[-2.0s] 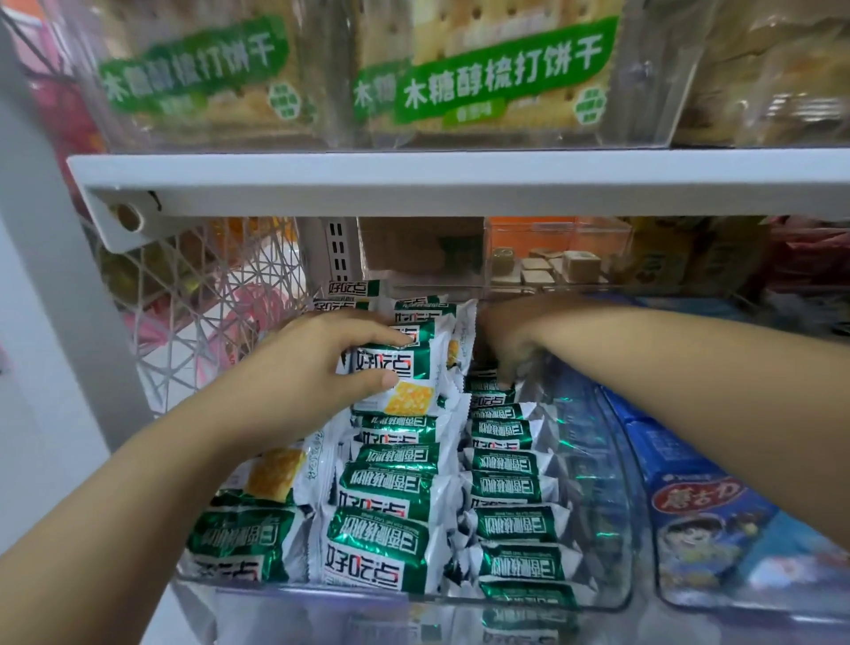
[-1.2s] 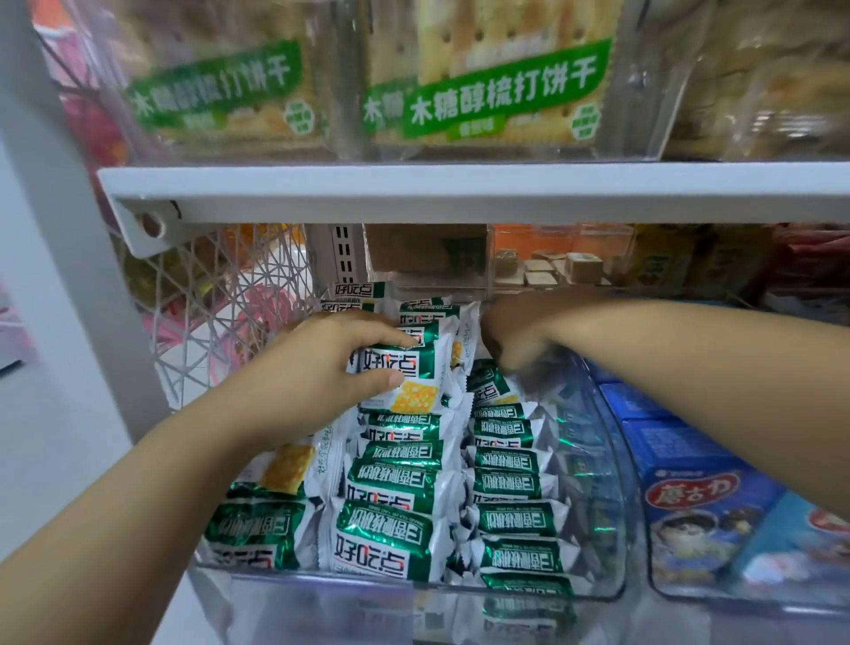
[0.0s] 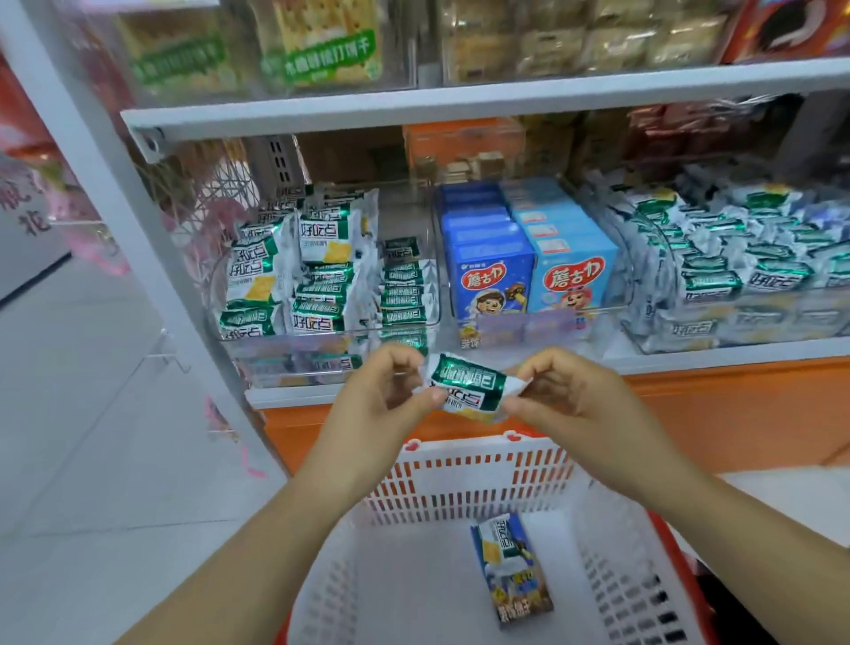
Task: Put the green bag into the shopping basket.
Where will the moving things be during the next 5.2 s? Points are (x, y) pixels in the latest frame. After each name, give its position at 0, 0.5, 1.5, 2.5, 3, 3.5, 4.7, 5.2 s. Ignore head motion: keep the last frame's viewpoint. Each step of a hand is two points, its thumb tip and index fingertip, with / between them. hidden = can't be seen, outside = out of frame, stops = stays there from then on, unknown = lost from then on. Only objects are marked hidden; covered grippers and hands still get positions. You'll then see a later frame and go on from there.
green and white biscuit packet: (469, 387) (492, 374) (474, 398) (470, 384) (466, 381) (424, 309) (402, 254) (405, 258)
left hand: (444, 390)/(428, 378) (447, 383)/(449, 392) (441, 389)/(439, 400) (450, 403)/(447, 350) (448, 373)/(432, 352) (389, 303)/(393, 306) (329, 232)/(338, 195) (324, 230)/(336, 196)
right hand: (498, 405)/(511, 394) (525, 369)/(537, 368) (505, 385)/(517, 392) (502, 386)/(510, 390) (500, 371)/(501, 334) (433, 320)/(423, 292) (409, 261)/(410, 248) unknown

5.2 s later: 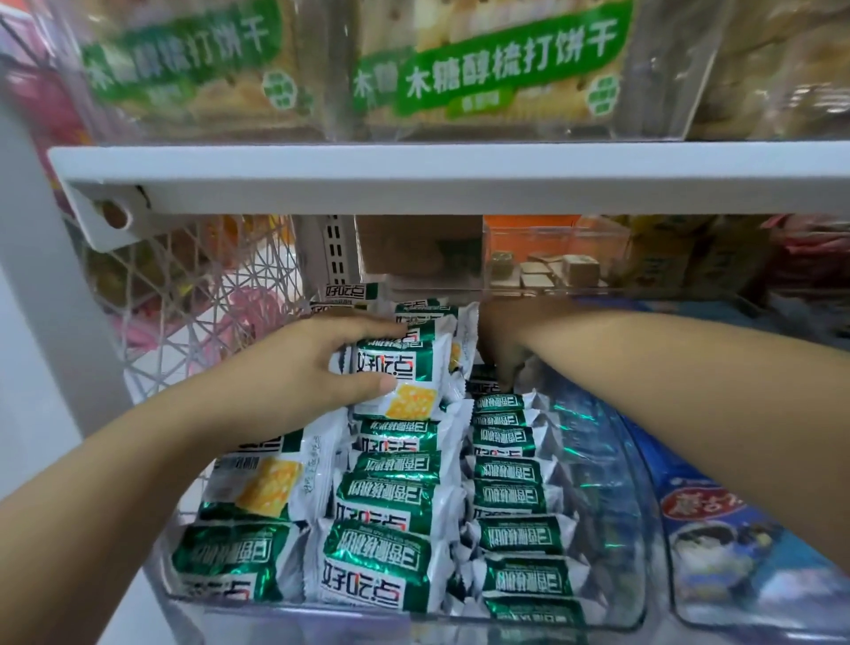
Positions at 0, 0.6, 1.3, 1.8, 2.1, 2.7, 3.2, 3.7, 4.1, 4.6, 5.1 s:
green and white biscuit packet: hidden (498, 355) outside outside outside outside outside outside outside outside outside
left hand: (402, 377)/(421, 315) (404, 378)/(422, 316) outside outside outside outside outside outside outside outside outside

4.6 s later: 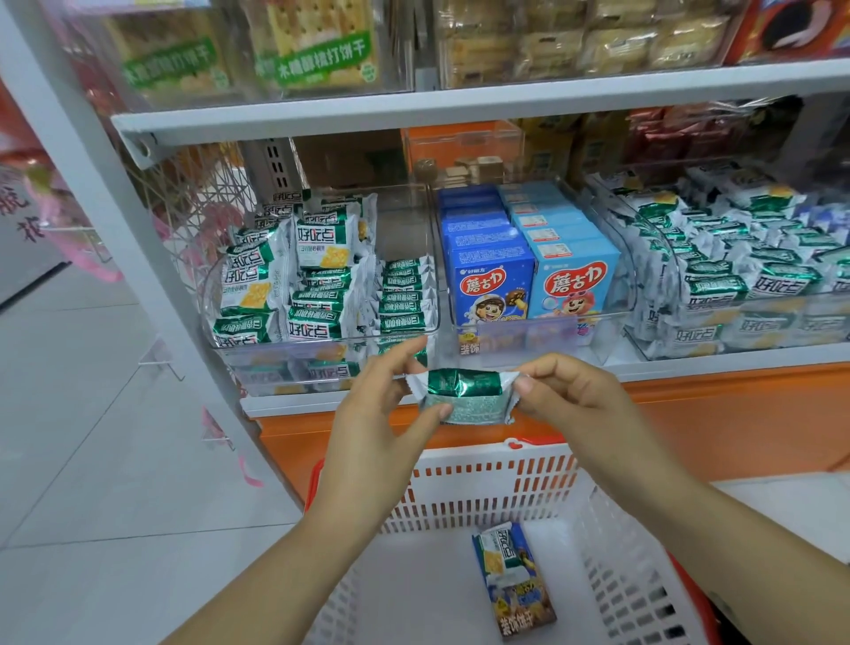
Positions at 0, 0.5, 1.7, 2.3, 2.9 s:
green and white biscuit packet: (465, 396) (462, 409) (173, 282) (187, 297) (299, 327)
green and white biscuit packet: (324, 242) (324, 242) (324, 239) (330, 223) (354, 347)
left hand: (453, 401)/(435, 335) (448, 388)/(447, 370) (161, 279)/(171, 273) (186, 291)/(183, 283) (337, 347)/(344, 305)
right hand: (511, 378)/(503, 390) (498, 384)/(496, 350) (318, 247)/(326, 206) (326, 232)/(324, 203) (351, 361)/(342, 327)

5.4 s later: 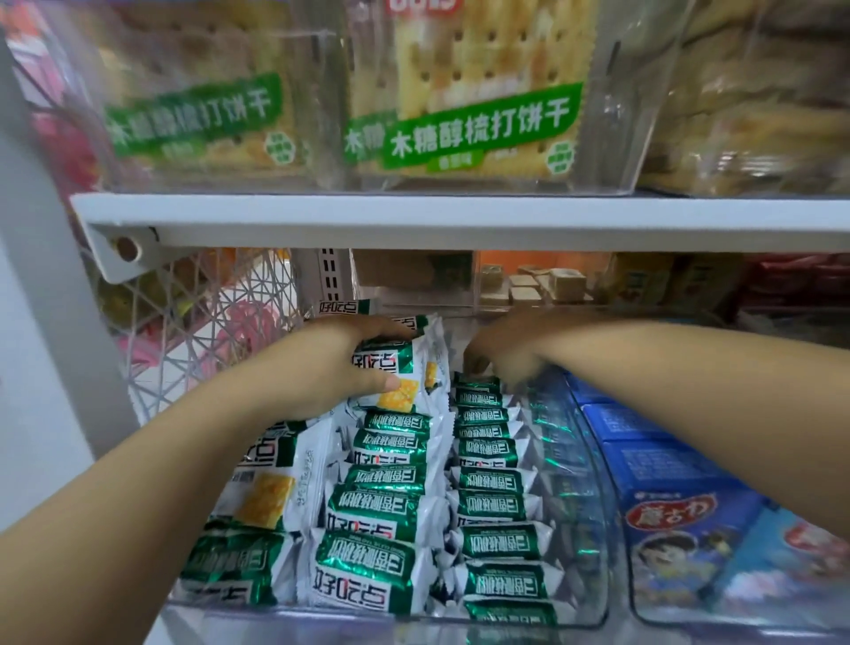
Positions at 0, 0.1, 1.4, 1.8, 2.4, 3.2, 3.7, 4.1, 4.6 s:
green and white biscuit packet: (390, 371) (390, 371) (474, 362) (477, 372) (481, 388) stops
green and white biscuit packet: hidden hidden (384, 349) (384, 349) (393, 343) (468, 353) (482, 346) stops
left hand: (405, 378)/(421, 320) (408, 381)/(421, 323) (352, 375)/(359, 333) (353, 376)/(362, 335) (350, 376)/(359, 337) (315, 393)/(326, 342) (299, 490)/(311, 359) (281, 519)/(342, 383) (275, 526)/(327, 415)
right hand: (500, 369)/(468, 362) (490, 354)/(456, 347) (465, 381)/(458, 329) (469, 357)/(456, 339) (398, 354)/(402, 306) (501, 366)/(479, 362) (536, 423)/(526, 391) (551, 448)/(531, 404) (549, 447)/(527, 406)

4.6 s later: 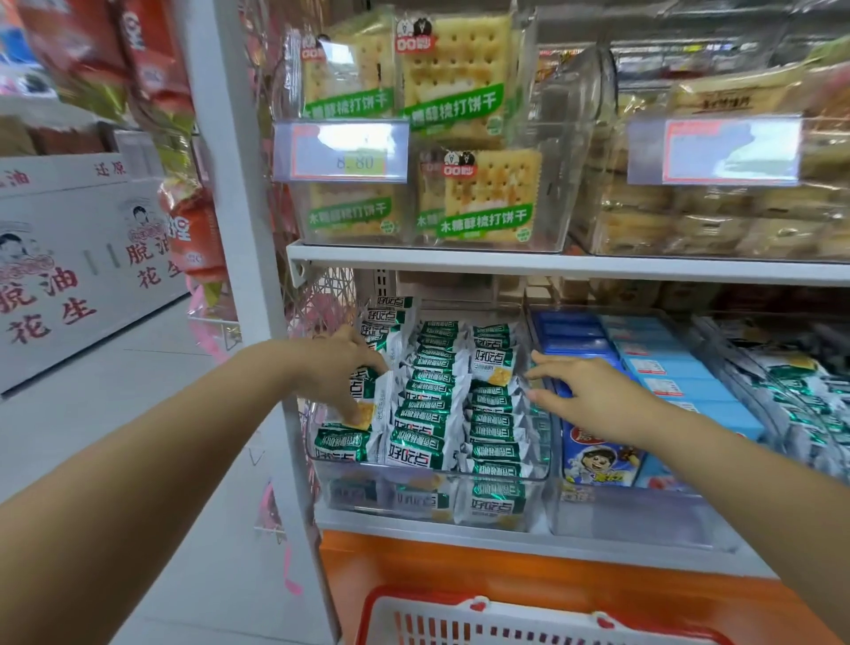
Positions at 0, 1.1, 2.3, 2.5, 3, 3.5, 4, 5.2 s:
green and white biscuit packet: (361, 396) (496, 355) (493, 386) (494, 386) (495, 387) (495, 387) (495, 387) hidden
green and white biscuit packet: hidden hidden (384, 352) (384, 352) (385, 345) (378, 353) (383, 338) (496, 406)
left hand: (364, 425)/(389, 368) (495, 377)/(492, 332) (490, 383)/(498, 362) (492, 383)/(500, 363) (390, 367)/(389, 313) (389, 377)/(391, 316) (402, 360)/(387, 298) (503, 412)/(514, 370)
right hand: (524, 389)/(516, 368) (539, 409)/(527, 364) stops

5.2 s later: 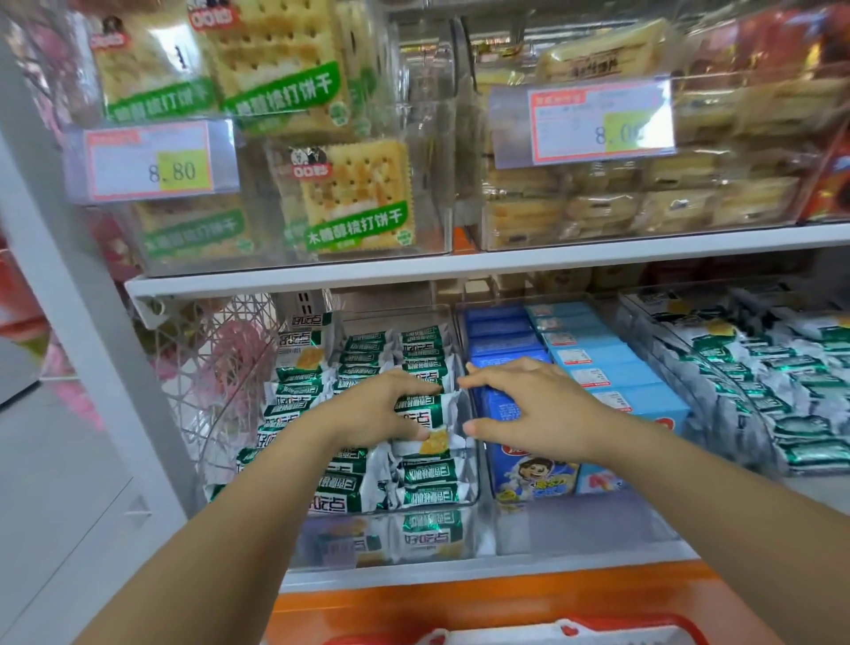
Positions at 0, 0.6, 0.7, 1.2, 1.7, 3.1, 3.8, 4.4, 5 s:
green and white biscuit packets: (303, 342) (303, 342) (303, 342) (303, 342) (295, 338) (411, 413) (436, 464) (414, 474) (329, 471)
left hand: (432, 428)/(443, 379) (395, 385)/(386, 333) (326, 366)/(324, 332) (262, 378)/(267, 351) (262, 380)/(265, 349) (413, 433)/(395, 366) (433, 459)/(436, 404) (298, 470)/(307, 415) (270, 529)/(272, 468)
right hand: (459, 421)/(448, 371) (445, 404)/(441, 342) (410, 389)/(407, 336) (297, 355)/(336, 307) (287, 364)/(304, 310) (471, 471)/(450, 397) (475, 466)/(447, 397) (392, 484)/(368, 438) (331, 459)/(341, 457)

